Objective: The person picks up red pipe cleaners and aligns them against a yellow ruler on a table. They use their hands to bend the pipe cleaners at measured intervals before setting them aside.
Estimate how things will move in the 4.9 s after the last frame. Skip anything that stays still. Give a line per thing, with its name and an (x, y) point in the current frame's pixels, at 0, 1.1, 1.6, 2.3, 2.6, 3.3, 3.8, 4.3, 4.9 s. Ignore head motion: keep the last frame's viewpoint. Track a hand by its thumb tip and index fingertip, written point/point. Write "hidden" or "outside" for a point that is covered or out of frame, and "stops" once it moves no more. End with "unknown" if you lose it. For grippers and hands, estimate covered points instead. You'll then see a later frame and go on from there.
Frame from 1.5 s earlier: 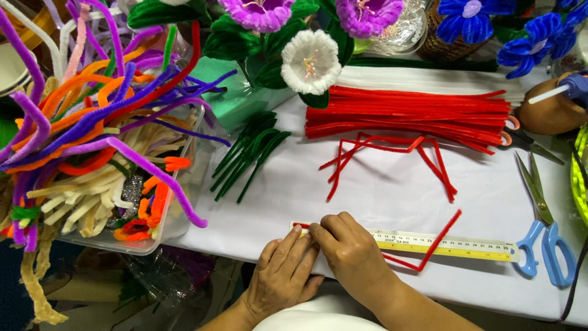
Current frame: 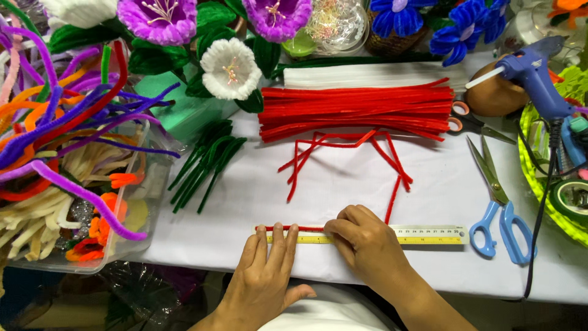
red pipe cleaner: (354, 234) (352, 232) (351, 231) (366, 245) (367, 240) (338, 159) (331, 158) stops
left hand: (317, 295)/(295, 227) (321, 296)/(306, 226) (321, 297)/(306, 226) (325, 241)/(321, 244) (331, 239)/(331, 240) (305, 153)/(303, 151) (298, 147)/(295, 146) (299, 149)/(293, 142) (306, 147)/(301, 132)
right hand: (330, 231)/(328, 232) (325, 225)/(325, 229) (325, 224)/(325, 230) (332, 241)/(335, 245) (341, 230)/(341, 232) (366, 161)/(365, 154) (331, 98)/(329, 93) (332, 107)/(331, 103) (338, 106)/(337, 100)

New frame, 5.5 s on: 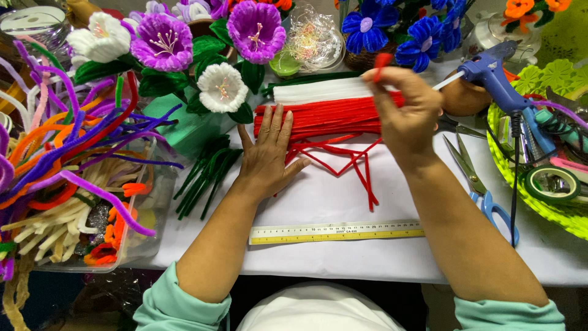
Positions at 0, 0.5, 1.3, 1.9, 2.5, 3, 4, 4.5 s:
red pipe cleaner: (390, 87) (397, 183) (351, 231) (348, 230) (347, 231) (364, 233) stops
yellow and white ruler: (340, 232) (340, 232) (340, 232) (340, 232) (340, 232) (361, 233) stops
left hand: (311, 159)/(290, 113) (277, 157)/(279, 134) (311, 275)/(291, 237) (312, 276)/(285, 232) (314, 281)/(284, 232) (322, 289)/(297, 233) (327, 296)/(298, 233) (328, 297)/(297, 233)
right hand: (370, 81)/(367, 75) (398, 182)/(396, 169) (319, 226)/(312, 226) (321, 228)/(308, 225) (317, 228)/(308, 227) (328, 226)/(319, 227) stops

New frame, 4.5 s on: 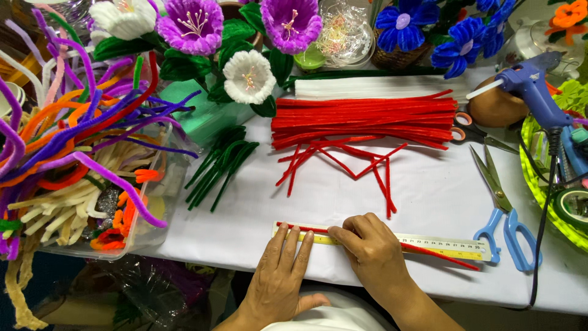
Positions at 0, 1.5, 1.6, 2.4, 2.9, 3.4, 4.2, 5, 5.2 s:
red pipe cleaner: (379, 240) (377, 240) (377, 240) (374, 244) (377, 245) (373, 235) (456, 221) (392, 227) (358, 242)
left hand: (336, 303)/(310, 235) (338, 299)/(319, 226) (337, 299)/(319, 226) (335, 298)/(318, 228) (331, 237)/(328, 235) (320, 222)/(320, 227) (306, 217)/(302, 205) (306, 281)/(299, 260) (307, 281)/(300, 259)
right hand: (340, 232)/(331, 230) (342, 228)/(342, 231) (343, 228)/(342, 230) (345, 228)/(346, 233) (340, 233)/(341, 237) (338, 268)/(343, 272) (443, 218)/(438, 189) (367, 225)/(359, 214) (339, 245)/(331, 236)

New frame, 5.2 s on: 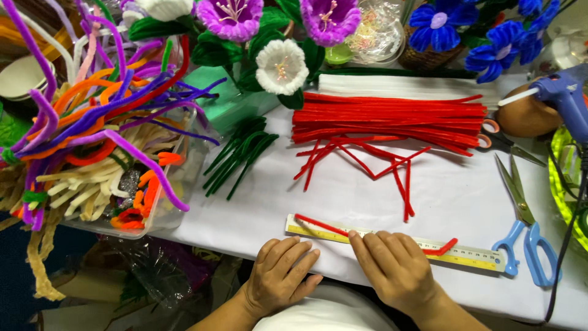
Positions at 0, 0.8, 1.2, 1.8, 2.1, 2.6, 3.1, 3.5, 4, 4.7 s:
left hand: (322, 276)/(316, 254) (331, 282)/(323, 233) (334, 278)/(321, 228) (340, 291)/(322, 228) (341, 291)/(322, 227) (342, 292)/(322, 227) (344, 298)/(322, 227) (346, 297)/(324, 225) (346, 299)/(335, 224) (346, 297)/(336, 223)
right hand: (359, 243)/(351, 234) (356, 242)/(346, 234) (354, 243)/(346, 233) (355, 242)/(347, 233) (355, 242)/(347, 232) (355, 241)/(346, 231) (355, 242)/(346, 229) (369, 239)/(365, 232) (365, 237)/(366, 233) (359, 229)/(359, 228)

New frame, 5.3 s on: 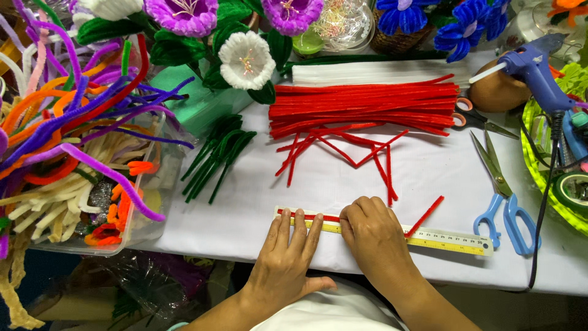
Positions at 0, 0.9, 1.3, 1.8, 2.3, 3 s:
red pipe cleaner: (371, 226) (373, 228) (383, 227) (390, 224) (377, 210) (348, 137)
left hand: (339, 288)/(320, 217) (327, 219)/(323, 211) (346, 218)/(333, 229) (345, 218)/(345, 220) (335, 195)/(339, 187) (309, 155)/(307, 143)
right hand: (345, 216)/(346, 220) (342, 218)/(347, 222) (349, 222)/(352, 225) (360, 213)/(357, 215) (362, 197)/(361, 184) (352, 147)/(342, 130)

